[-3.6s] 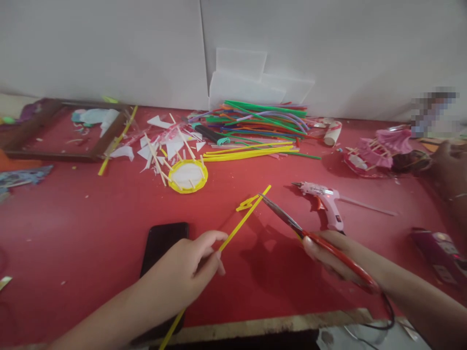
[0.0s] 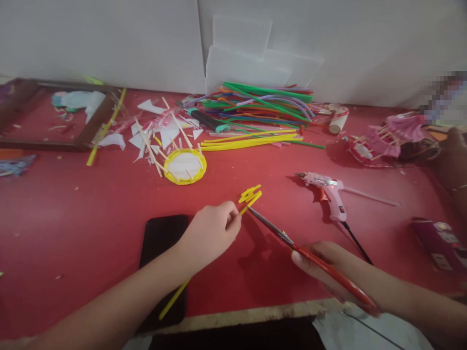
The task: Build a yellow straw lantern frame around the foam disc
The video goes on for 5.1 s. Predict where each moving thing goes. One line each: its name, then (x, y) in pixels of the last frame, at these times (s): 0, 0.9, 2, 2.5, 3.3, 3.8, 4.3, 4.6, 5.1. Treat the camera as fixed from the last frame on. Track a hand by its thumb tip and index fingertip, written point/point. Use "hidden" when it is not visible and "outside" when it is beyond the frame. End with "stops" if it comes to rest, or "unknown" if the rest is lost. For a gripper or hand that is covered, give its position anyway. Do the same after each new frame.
red and yellow scissors: (295, 247) (296, 243) (349, 150) (312, 158) (255, 169) (250, 162) (252, 162) (250, 158) (252, 164)
long yellow straw: (206, 256) (207, 248) (197, 262) (200, 257) (197, 258) (198, 258) (198, 259) (198, 259) (203, 256)
short yellow straw piece: hidden hidden (298, 165) (280, 172) (246, 186) hidden hidden hidden hidden
right hand: (286, 260)/(313, 278) (286, 258)/(316, 279) (346, 166)/(353, 163) unknown

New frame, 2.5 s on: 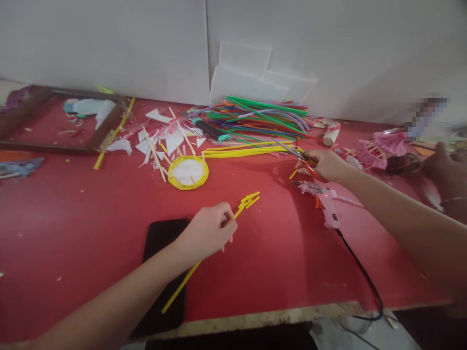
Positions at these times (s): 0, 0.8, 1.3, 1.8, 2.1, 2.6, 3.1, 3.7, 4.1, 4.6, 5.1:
red and yellow scissors: (307, 168) (255, 177) (250, 170) (251, 170) (250, 166) (252, 172) (273, 206) (284, 242) (292, 244) (285, 248) (287, 246)
long yellow straw: (201, 261) (198, 262) (199, 262) (198, 262) (198, 263) (203, 260) (207, 246) (209, 246) (219, 234) (239, 209) (237, 210)
short yellow straw piece: (278, 180) (246, 193) hidden hidden hidden hidden hidden hidden hidden hidden hidden
left hand: (233, 224)/(230, 228) (234, 225)/(230, 228) (233, 225)/(230, 229) (233, 225)/(230, 229) (232, 225)/(230, 228) (233, 220)/(230, 226) (229, 204)/(227, 212) (235, 208)/(231, 217) (236, 214)/(231, 223) (238, 213)/(235, 219) (234, 215)/(231, 221)

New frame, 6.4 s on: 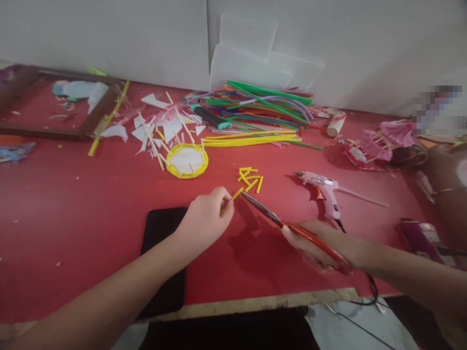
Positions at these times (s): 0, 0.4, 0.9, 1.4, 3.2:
red and yellow scissors: (286, 225) (287, 222) (297, 220) (296, 229) (297, 212)
left hand: (228, 203)/(225, 207) (233, 204)/(229, 212) (233, 211)/(224, 220) (231, 211)/(224, 222) (229, 201)/(223, 213)
right hand: (276, 232)/(306, 257) (281, 229)/(307, 254) (293, 217)/(313, 248) (291, 227)/(324, 265) (293, 231)/(314, 239)

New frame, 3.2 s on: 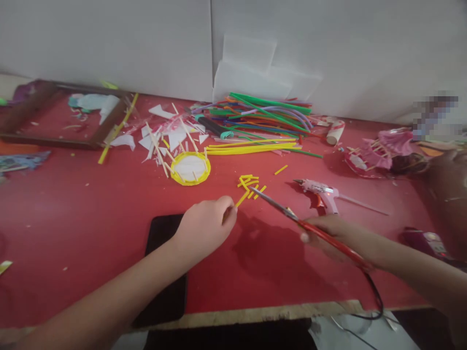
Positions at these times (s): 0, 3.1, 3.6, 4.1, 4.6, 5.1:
red and yellow scissors: (298, 220) (296, 155) stops
long yellow straw: (240, 201) hidden hidden hidden (238, 159) (238, 159)
pink hot glue gun: (322, 193) (317, 210) (331, 208) (350, 207) (329, 191) (326, 191)
yellow-rimmed foam disc with sticks: (190, 168) (229, 173) (233, 176) (245, 186) (257, 211) (243, 196)
left hand: (231, 208)/(226, 219) (239, 197)/(215, 155) (241, 199)/(222, 152) (242, 213)/(242, 171) (239, 261)/(259, 186) (229, 179)/(248, 186)
right hand: (294, 238)/(316, 248) (305, 197)/(305, 187) unknown

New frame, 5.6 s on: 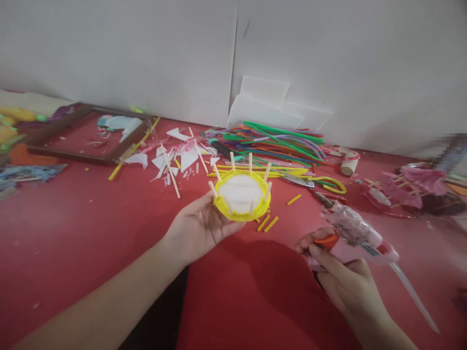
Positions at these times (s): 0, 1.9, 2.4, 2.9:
pink hot glue gun: (355, 230) (352, 274) (347, 275) (342, 275)
yellow-rimmed foam disc with sticks: (242, 194) (269, 251) (242, 205) (239, 204)
left hand: (222, 194)/(230, 185) (264, 292)/(267, 215) (256, 231)/(230, 183) (249, 231)/(222, 183)
right hand: (309, 245)/(314, 238) (297, 271)/(296, 260) unknown

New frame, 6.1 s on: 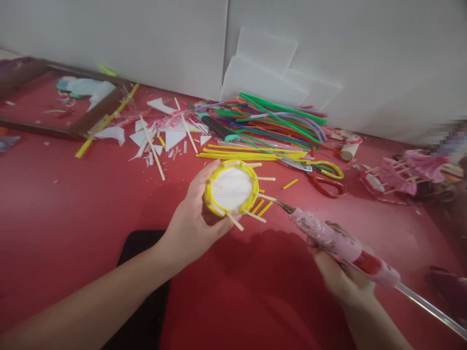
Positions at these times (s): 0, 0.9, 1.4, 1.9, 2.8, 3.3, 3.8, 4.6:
yellow-rimmed foam disc with sticks: (232, 189) (232, 189) (234, 193) (223, 182) (229, 188) (213, 177) (227, 205) (227, 214)
short yellow straw piece: (258, 207) (258, 207) (258, 207) (258, 207) (258, 207) (268, 197) (289, 177) (263, 193)
left hand: (240, 213)/(220, 165) (240, 214)/(219, 164) (239, 219)/(223, 169) (236, 204)/(208, 162) (243, 214)/(215, 167) (227, 193)/(202, 165) (208, 172)/(236, 187) (210, 172)/(248, 189)

